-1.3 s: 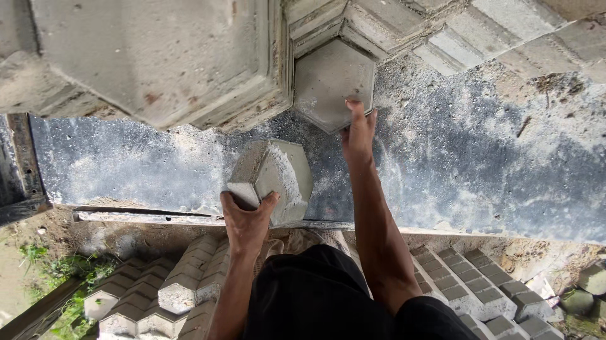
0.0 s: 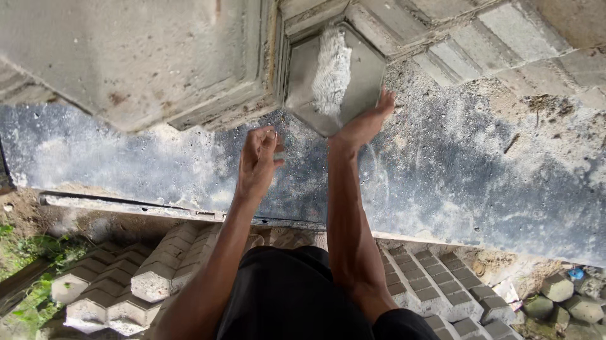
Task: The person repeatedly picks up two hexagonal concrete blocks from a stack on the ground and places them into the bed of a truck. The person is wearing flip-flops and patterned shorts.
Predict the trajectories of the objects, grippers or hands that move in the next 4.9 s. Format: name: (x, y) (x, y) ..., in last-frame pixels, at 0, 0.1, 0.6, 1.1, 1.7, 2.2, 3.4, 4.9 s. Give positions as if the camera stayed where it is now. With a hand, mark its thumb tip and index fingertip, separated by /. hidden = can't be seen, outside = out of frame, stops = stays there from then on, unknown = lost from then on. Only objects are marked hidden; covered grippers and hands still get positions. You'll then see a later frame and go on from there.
hexagonal concrete block with rough white patch: (334, 80) (332, 81) (306, 109) stops
gray hexagonal concrete block: hidden hidden hidden hidden outside (56, 312) (56, 309) outside
beige-gray hexagonal concrete block: hidden hidden hidden hidden hidden hidden (76, 278) outside
left hand: (274, 138)/(273, 134) (274, 136)/(275, 131) (127, 217)/(150, 208) outside (37, 313)/(48, 304) (77, 289)/(90, 270) (68, 273)/(89, 270) outside/(40, 275)
right hand: (397, 98)/(385, 90) (394, 100)/(388, 88) (165, 207)/(171, 206) outside outside (57, 299)/(56, 301) (65, 279)/(64, 272) outside

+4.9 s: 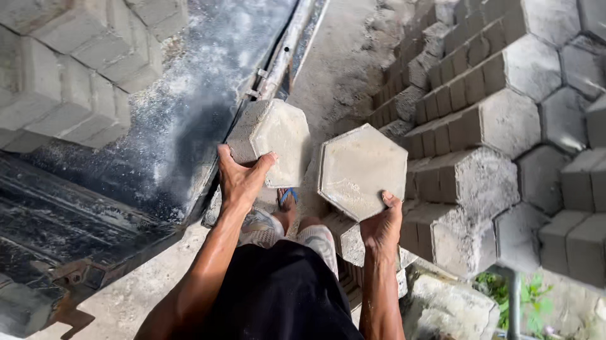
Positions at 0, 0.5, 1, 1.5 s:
gray hexagonal concrete block: (272, 143) outside outside outside
beige-gray hexagonal concrete block: (363, 172) outside outside outside
left hand: (274, 154)/(230, 147) (251, 8)/(226, 40) outside outside
right hand: (382, 196)/(380, 185) outside outside outside

